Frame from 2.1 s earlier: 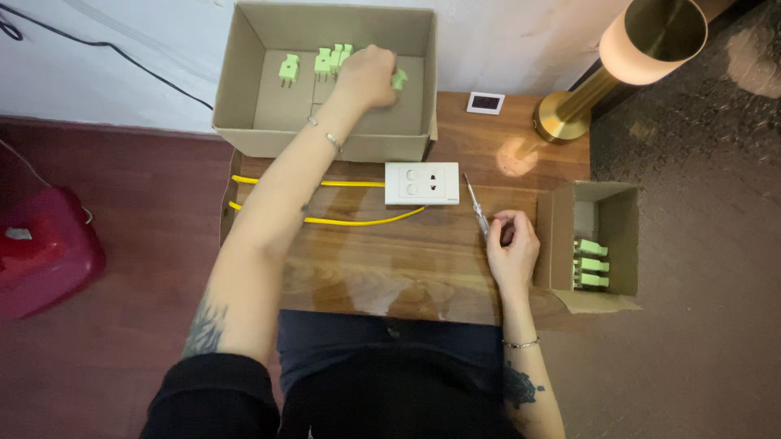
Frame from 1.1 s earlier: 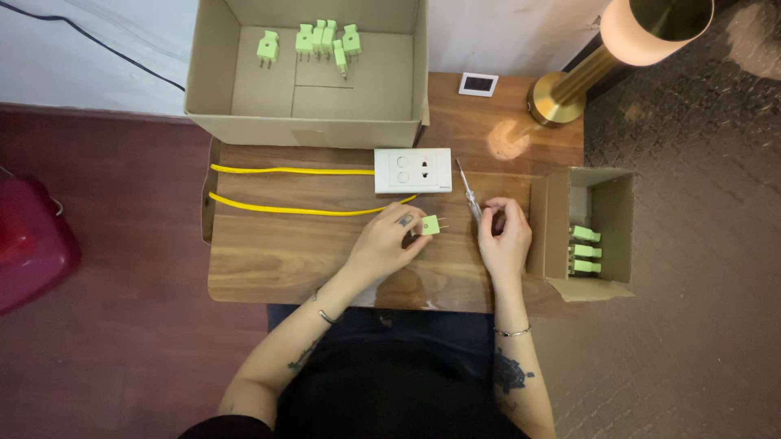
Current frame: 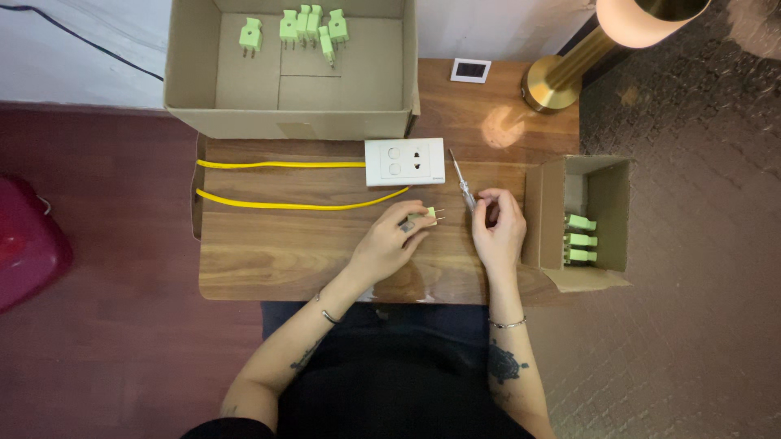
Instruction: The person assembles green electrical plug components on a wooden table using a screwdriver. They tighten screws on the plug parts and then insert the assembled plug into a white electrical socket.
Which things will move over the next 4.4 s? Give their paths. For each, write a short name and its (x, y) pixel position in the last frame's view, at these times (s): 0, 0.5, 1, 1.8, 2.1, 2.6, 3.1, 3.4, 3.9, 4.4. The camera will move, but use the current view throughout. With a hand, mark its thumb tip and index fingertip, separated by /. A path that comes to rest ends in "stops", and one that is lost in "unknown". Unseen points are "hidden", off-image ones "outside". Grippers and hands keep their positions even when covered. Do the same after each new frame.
clear-handled screwdriver: (465, 187) (465, 187) (472, 192) (451, 211) (447, 207) (440, 203) (436, 211) (440, 211) (439, 211) (433, 208)
left hand: (427, 233)/(431, 223) (425, 225)/(421, 210) stops
right hand: (482, 204)/(482, 196) (482, 203)/(482, 198) (472, 203)/(484, 203) (442, 208)/(455, 204) (437, 204)/(448, 200) (427, 202)/(435, 203) (441, 214)/(417, 200) (447, 220)/(423, 196) (419, 215)/(435, 206) (438, 210)/(421, 185)

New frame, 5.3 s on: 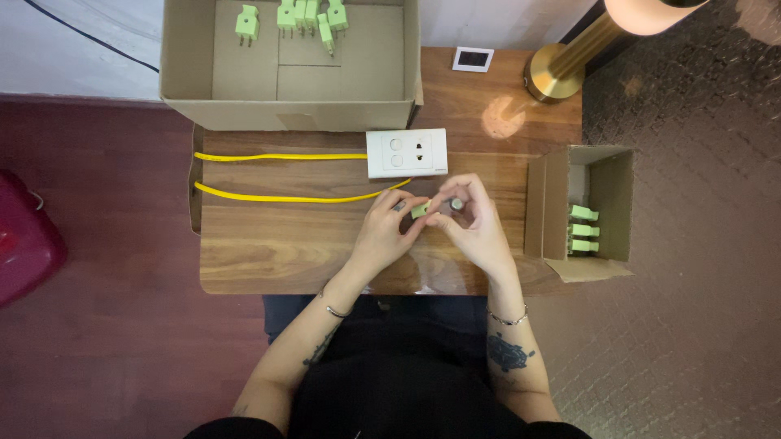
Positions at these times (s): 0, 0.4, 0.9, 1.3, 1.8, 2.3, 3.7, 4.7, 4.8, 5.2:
right hand: (424, 217)/(439, 188) (432, 214)/(431, 203) (425, 217)/(439, 203) (434, 209)/(433, 199) (425, 217)/(432, 180) (433, 207)/(428, 197) (428, 210)/(441, 197) (432, 204)/(435, 192) (438, 200)/(432, 189) (438, 201)/(435, 184)

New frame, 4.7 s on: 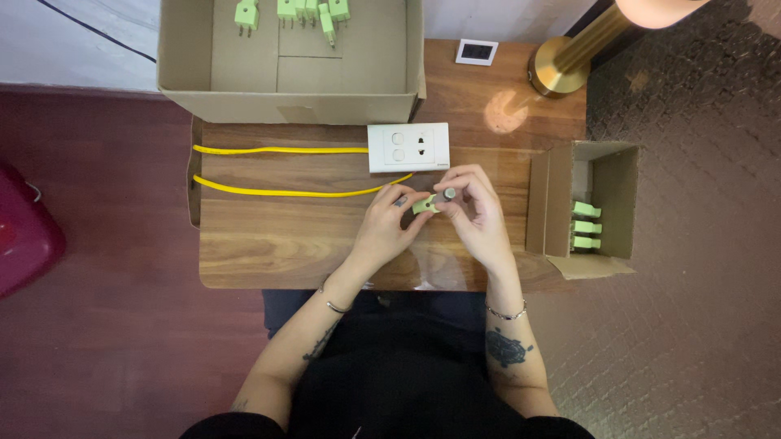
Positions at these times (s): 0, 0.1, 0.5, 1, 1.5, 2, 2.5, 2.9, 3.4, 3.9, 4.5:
clear-handled screwdriver: (441, 198) (442, 195) (441, 193) (462, 192) (500, 156) (489, 154) stops
left hand: (429, 213)/(429, 196) (429, 212)/(429, 196) (429, 213)/(429, 198) (428, 212)/(429, 197) (429, 214)/(430, 197) (429, 214)/(430, 197) (430, 217)/(427, 195) (424, 218)/(425, 198) (422, 229)/(425, 207) stops
right hand: (434, 199)/(437, 187) (440, 196)/(435, 184) (441, 196)/(438, 179) (459, 192)/(464, 178) (502, 172)/(504, 170) (490, 184)/(487, 174) (460, 203)/(453, 192) (462, 201)/(454, 192) (455, 206)/(450, 194) (440, 220)/(438, 204) (432, 231)/(432, 209)

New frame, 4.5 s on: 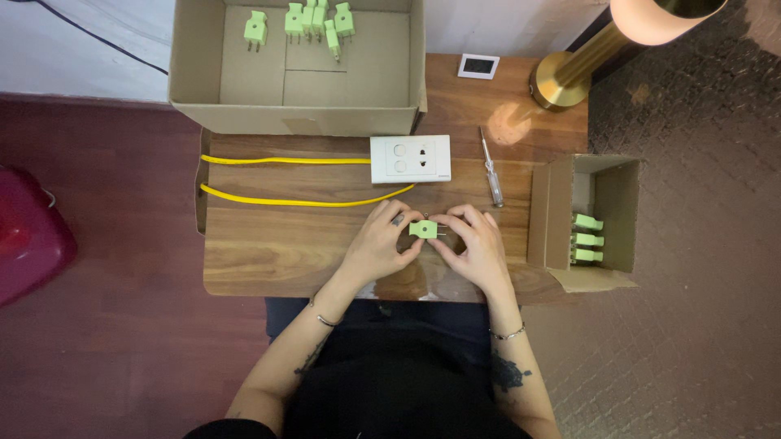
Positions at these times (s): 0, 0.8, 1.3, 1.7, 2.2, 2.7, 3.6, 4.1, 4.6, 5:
right hand: (431, 241)/(432, 219) (446, 218)/(455, 196) (446, 218)/(444, 211) (447, 219)/(444, 214) (455, 214)/(451, 210) (448, 223)/(446, 222) (452, 222)/(450, 223) (454, 219)/(454, 218) (440, 239)/(442, 236) (441, 238)/(443, 237)

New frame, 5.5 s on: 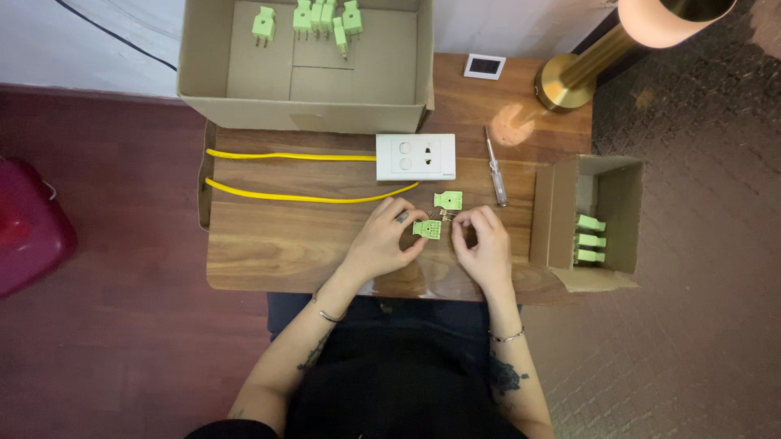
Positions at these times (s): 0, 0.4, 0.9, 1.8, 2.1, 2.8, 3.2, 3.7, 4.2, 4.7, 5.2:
yellow cable: (310, 200) (310, 200) (310, 200) (309, 212) stops
left hand: (422, 243)/(424, 220) (422, 242)/(424, 221) (423, 243)/(425, 220) (407, 208)/(407, 204) (414, 227)/(414, 224) (411, 229)/(411, 229) (413, 230)/(410, 229) (410, 225)/(405, 231) (413, 227)/(410, 227) stops
right hand: (456, 226)/(455, 224) (455, 224)/(455, 221) (435, 239)/(436, 221) (435, 240)/(437, 222) (436, 239)/(438, 221) (435, 239)/(437, 222) (435, 238)/(437, 221) (435, 238)/(437, 220) (435, 238)/(438, 221) (436, 238)/(437, 220) (453, 223)/(452, 217)

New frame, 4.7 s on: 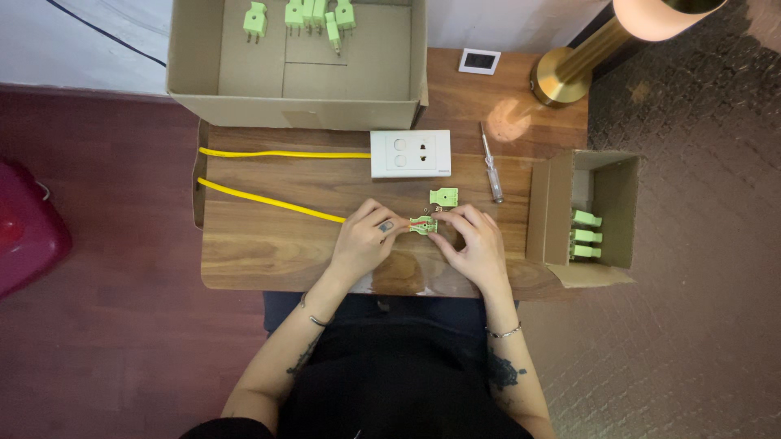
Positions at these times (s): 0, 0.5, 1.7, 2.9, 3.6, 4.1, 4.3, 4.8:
right hand: (431, 235)/(432, 217) (449, 220)/(447, 214) (441, 229)/(437, 231) (453, 212)/(454, 210) (445, 221)/(443, 222) (452, 226)/(438, 227) (449, 224)/(438, 223) (454, 213)/(445, 197)

